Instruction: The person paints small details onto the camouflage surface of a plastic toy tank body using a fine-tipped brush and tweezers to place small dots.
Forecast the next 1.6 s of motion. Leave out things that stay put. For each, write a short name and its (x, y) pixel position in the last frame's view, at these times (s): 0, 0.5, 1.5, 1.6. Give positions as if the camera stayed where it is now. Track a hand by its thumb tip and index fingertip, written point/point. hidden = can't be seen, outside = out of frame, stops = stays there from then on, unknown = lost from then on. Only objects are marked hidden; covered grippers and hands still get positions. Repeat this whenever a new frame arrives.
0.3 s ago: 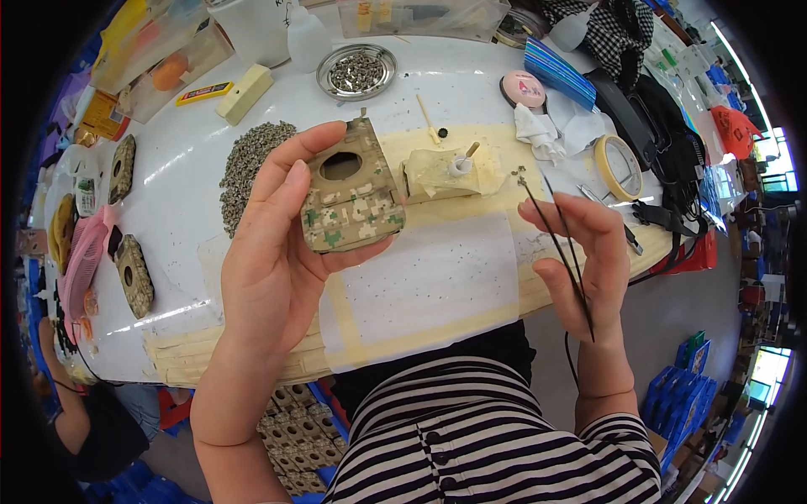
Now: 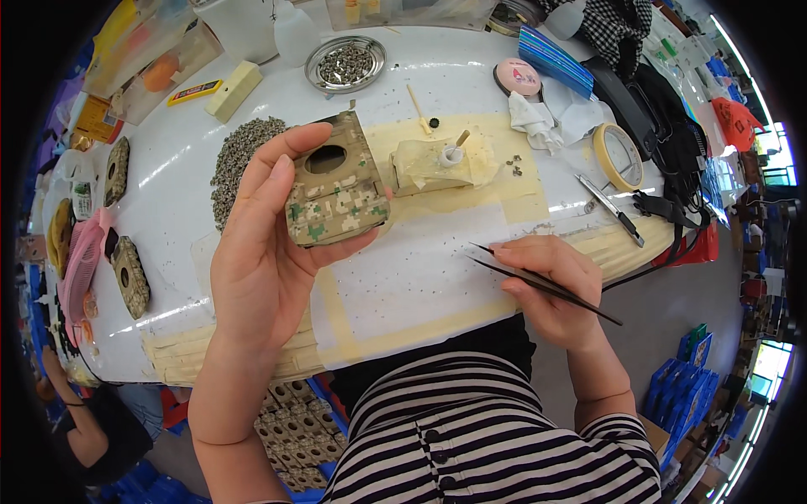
black tweezers: (545, 283) (530, 313) stops
right hand: (496, 284)/(507, 258) (482, 299)/(498, 281) stops

